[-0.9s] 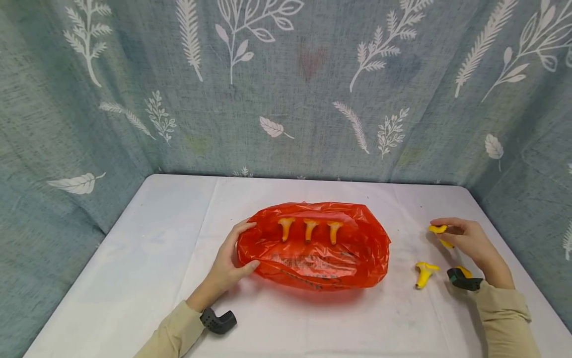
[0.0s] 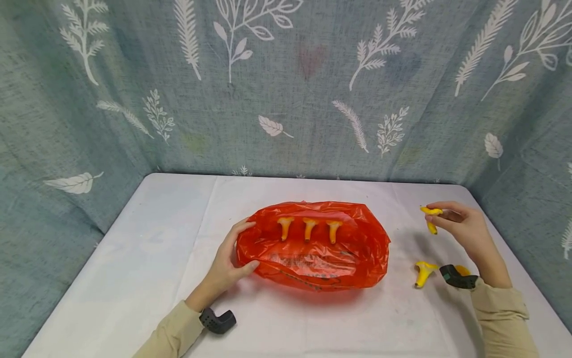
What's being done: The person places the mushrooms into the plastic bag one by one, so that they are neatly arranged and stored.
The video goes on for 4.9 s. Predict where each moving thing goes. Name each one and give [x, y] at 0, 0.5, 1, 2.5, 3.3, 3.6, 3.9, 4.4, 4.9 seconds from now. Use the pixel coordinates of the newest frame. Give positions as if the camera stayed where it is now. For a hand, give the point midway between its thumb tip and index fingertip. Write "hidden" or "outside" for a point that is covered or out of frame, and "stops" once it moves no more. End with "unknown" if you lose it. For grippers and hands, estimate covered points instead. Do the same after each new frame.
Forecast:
yellow chanterelle mushroom: [431, 217] [417, 214] [403, 216] [332, 237] [296, 246] [286, 253] [283, 254] stops
right hand: [415, 212] [404, 207] [389, 210] [317, 234] [283, 242] [275, 247] [273, 247] stops

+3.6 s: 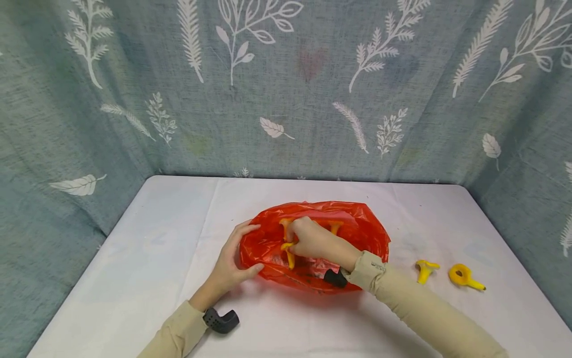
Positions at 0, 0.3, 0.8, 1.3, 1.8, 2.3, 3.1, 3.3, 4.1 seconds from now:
right hand: [277, 247] [276, 247] [276, 248] [272, 248] [277, 241] [296, 232] [353, 221] [370, 219] [415, 243]

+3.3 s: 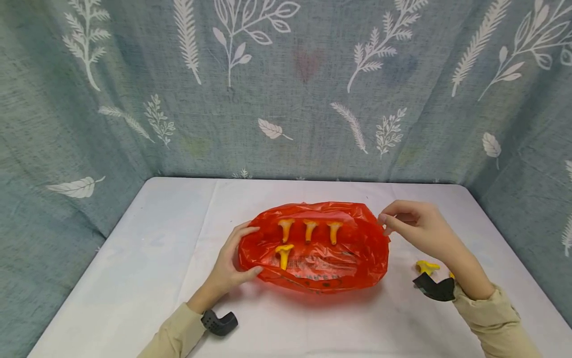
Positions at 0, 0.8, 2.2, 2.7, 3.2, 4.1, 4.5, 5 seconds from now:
yellow chanterelle mushroom: [425, 268] [425, 268] [426, 274] [423, 273] [419, 269] [413, 261] [415, 257] [406, 251]
right hand: [367, 221] [413, 244] [411, 267] [408, 265] [406, 260] [404, 253] [405, 249] [396, 244]

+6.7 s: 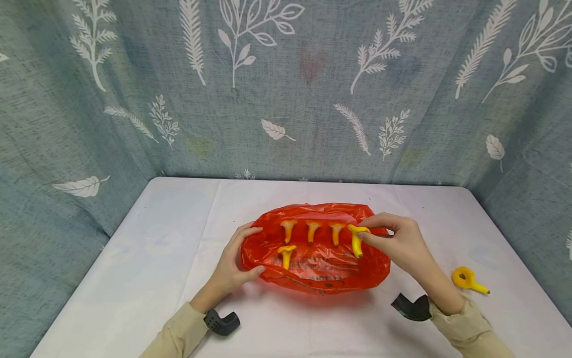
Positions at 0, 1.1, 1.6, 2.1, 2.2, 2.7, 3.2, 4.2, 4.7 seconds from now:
yellow chanterelle mushroom: [357, 239] [321, 239] [313, 253] [312, 262] stops
right hand: [346, 230] [309, 235] [303, 248] [300, 255] [300, 256] [300, 254] [298, 251] [325, 242] [362, 238]

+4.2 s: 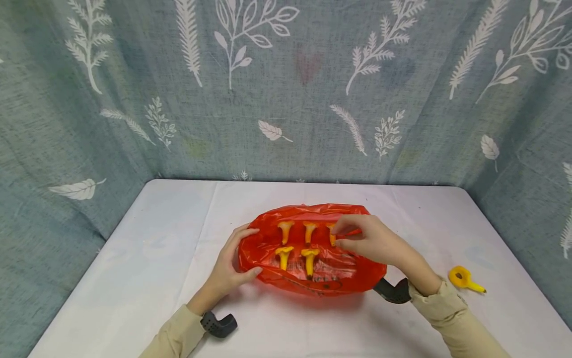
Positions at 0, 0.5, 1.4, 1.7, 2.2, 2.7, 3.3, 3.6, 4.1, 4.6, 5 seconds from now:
yellow chanterelle mushroom with round cap: [465, 279] [465, 279] [465, 279] [465, 279] [465, 279] [463, 278] [460, 279] [455, 281] [452, 281] [444, 279] [438, 279]
right hand: [324, 241] [360, 236] [435, 244] [447, 249] [442, 261] [439, 275] [440, 276] [436, 274] [433, 274] [428, 273] [421, 273]

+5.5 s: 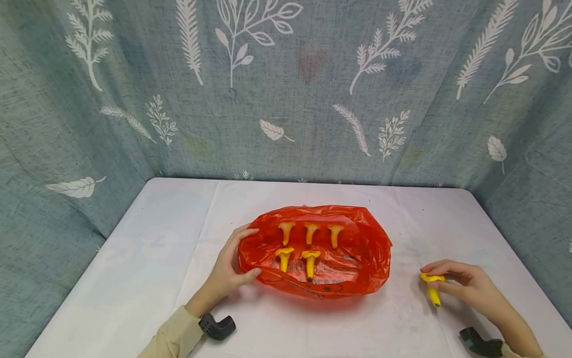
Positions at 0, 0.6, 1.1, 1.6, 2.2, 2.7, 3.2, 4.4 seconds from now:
yellow chanterelle mushroom with round cap: [433, 285] [421, 283] [419, 277] [411, 269] [393, 255] [369, 243] [349, 246] [335, 265]
right hand: [414, 277] [407, 274] [403, 269] [395, 261] [376, 246] [350, 237] [332, 243] [320, 256]

